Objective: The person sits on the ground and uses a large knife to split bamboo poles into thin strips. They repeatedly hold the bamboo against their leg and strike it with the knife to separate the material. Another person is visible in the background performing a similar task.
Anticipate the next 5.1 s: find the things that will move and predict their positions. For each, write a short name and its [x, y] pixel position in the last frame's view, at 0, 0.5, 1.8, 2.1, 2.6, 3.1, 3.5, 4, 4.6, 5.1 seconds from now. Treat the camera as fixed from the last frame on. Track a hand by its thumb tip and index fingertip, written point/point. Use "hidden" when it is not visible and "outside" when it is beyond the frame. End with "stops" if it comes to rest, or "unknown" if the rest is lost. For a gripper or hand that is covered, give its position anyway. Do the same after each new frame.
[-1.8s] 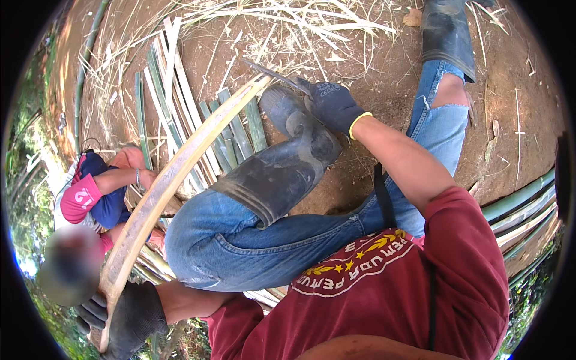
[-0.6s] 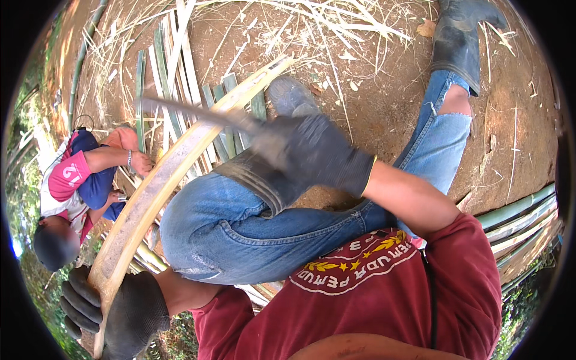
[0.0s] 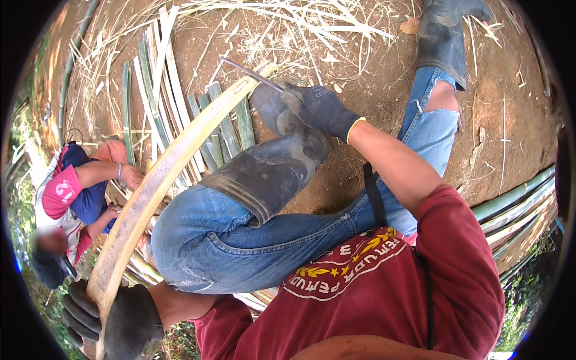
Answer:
split bamboo strip: [162, 174] [169, 161] [170, 173] [170, 170] [171, 157] [168, 157] [171, 167] [165, 155] [115, 159] [114, 241]
machete with wooden handle: [270, 84] [238, 105] [250, 96] [241, 107] [241, 108] [261, 88] [246, 109] [312, 85] [349, 81] [349, 81]
left hand: [100, 263]/[91, 238] [95, 252]/[86, 226] [96, 240]/[86, 211] [97, 234]/[86, 204] [92, 236]/[82, 203] [93, 224]/[83, 192] [94, 228]/[83, 195] [82, 270]/[70, 239] [68, 313]/[48, 288] [74, 310]/[52, 287]
right hand: [276, 115]/[272, 102] [271, 123]/[257, 102] [265, 135]/[242, 104] [265, 136]/[251, 103] [271, 131]/[258, 112] [278, 131]/[261, 105] [280, 126]/[271, 101] [318, 90]/[319, 93] [366, 3]/outside unknown

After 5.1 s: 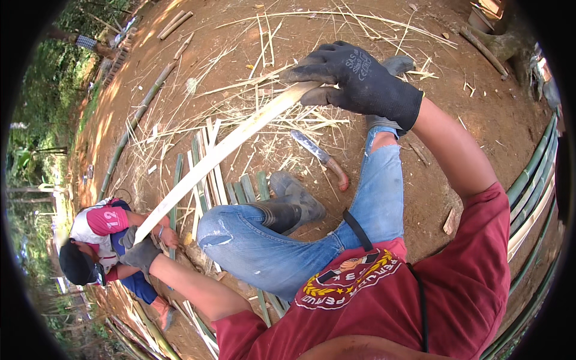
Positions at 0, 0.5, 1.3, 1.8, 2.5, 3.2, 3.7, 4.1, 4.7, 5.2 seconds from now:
split bamboo strip: [212, 159] [236, 150] [225, 114] [255, 122] [240, 178] [202, 69] [192, 72] [186, 66] [232, 162] [215, 141]
left hand: [93, 262]/[88, 236] [89, 260]/[83, 234] [148, 216]/[149, 216] [183, 222]/[172, 228] [101, 214]/[103, 205] [218, 103]/[224, 86] [210, 97]/[209, 82] [173, 99]/[213, 65] [125, 85]/[148, 56] [114, 105]/[129, 79]
right hand: [311, 96]/[293, 78] [301, 130]/[294, 121] outside outside [366, 153]/[360, 141] [308, 183]/[309, 174] [303, 189]/[303, 176] [288, 186]/[293, 178] [296, 194]/[302, 195] [287, 177]/[287, 171]

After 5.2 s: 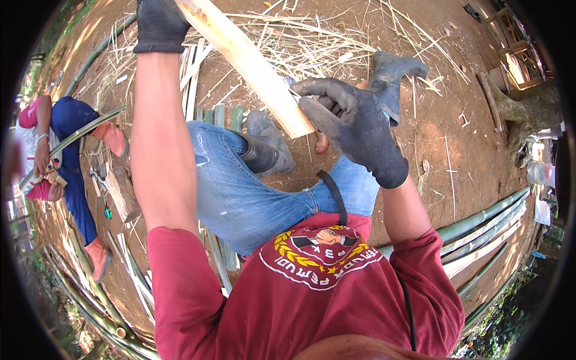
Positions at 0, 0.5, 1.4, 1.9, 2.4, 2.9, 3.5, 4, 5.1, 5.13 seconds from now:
split bamboo strip: [229, 45] [164, 36] outside [373, 8] [311, 4] outside [231, 7] [232, 7] [205, 10] [205, 9]
left hand: outside [90, 18]/outside [255, 8]/outside [342, 27]/[341, 41] outside outside outside outside outside outside
right hand: [307, 107]/[305, 102] [285, 118]/[285, 97] unknown

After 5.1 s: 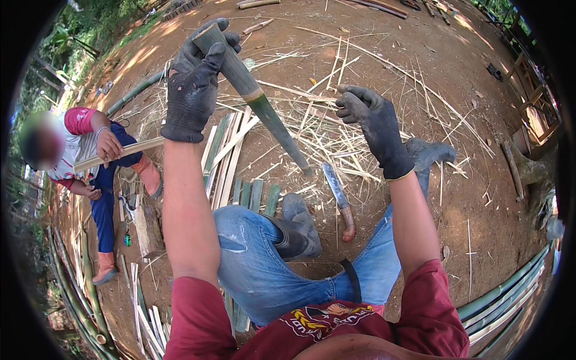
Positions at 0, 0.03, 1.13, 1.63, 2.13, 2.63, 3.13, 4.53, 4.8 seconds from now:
split bamboo strip: [260, 105] [260, 105] [283, 111] [286, 97] [248, 101] [297, 106] [375, 131] [347, 152] [344, 152]
machete with wooden handle: [341, 201] [341, 201] [341, 201] [339, 198] [346, 195] [487, 50] hidden hidden hidden
left hand: [218, 44]/[222, 24] [219, 45]/[222, 24] [271, 65]/[270, 48] [284, 59]/[288, 61] [232, 26]/[256, 36] outside/[338, 21] unknown
right hand: [347, 95]/[342, 92] [343, 93]/[339, 89] [270, 14]/[273, 27] [338, 213]/[349, 205] [346, 204]/[340, 203] [447, 89]/[434, 64] unknown

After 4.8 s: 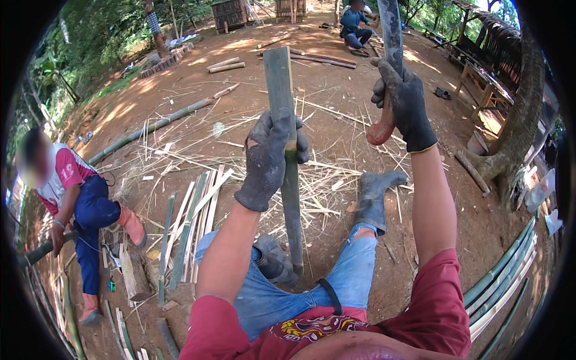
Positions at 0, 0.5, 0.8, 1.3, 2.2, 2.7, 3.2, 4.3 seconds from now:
split bamboo strip: [289, 166] [293, 172] [295, 168] [284, 167] [290, 172] [284, 175] [292, 176] [295, 178]
machete with wooden handle: [393, 54] [282, 88] [275, 95] [266, 94] [267, 112] [302, 44] [353, 75] [351, 74]
left hand: [286, 111]/[298, 124] [275, 99]/[310, 120] [274, 100]/[307, 120] [267, 104]/[293, 127] [276, 115]/[300, 137] [272, 122]/[297, 148] [288, 123]/[297, 132] [299, 132]/[305, 136]
right hand: [383, 63]/[375, 65] [326, 98]/[325, 76] [306, 106]/[308, 79] [304, 70]/[302, 60] [300, 120]/[299, 98] [347, 44]/[351, 42] [348, 97]/[339, 90] [337, 83]/[328, 80]

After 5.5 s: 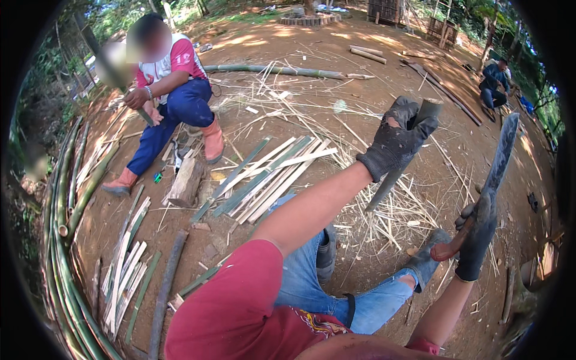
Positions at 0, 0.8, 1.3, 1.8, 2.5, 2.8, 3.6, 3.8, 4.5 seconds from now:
split bamboo strip: [400, 162] [369, 202] [372, 213] [374, 205] [369, 205] [369, 205] [355, 187] [353, 183] [322, 168]
machete with wooden handle: [491, 187] [365, 203] [362, 214] [362, 211] [357, 209] [361, 214] [350, 203] [373, 206] [358, 192]
left hand: [434, 127]/[425, 116] [352, 200]/[349, 184] [349, 215]/[346, 199] [339, 201]/[336, 184] [342, 207]/[335, 190] [337, 203]/[333, 189] [324, 176]/[314, 166] [327, 169]/[315, 156] [281, 128]/[274, 111]
right hand: [486, 195]/[476, 188] [362, 240]/[377, 225] [359, 243]/[368, 236] [360, 239]/[367, 229] [351, 244]/[361, 233] [355, 243]/[365, 235] [353, 224]/[358, 214] [369, 222]/[372, 211] [372, 209]/[371, 199]

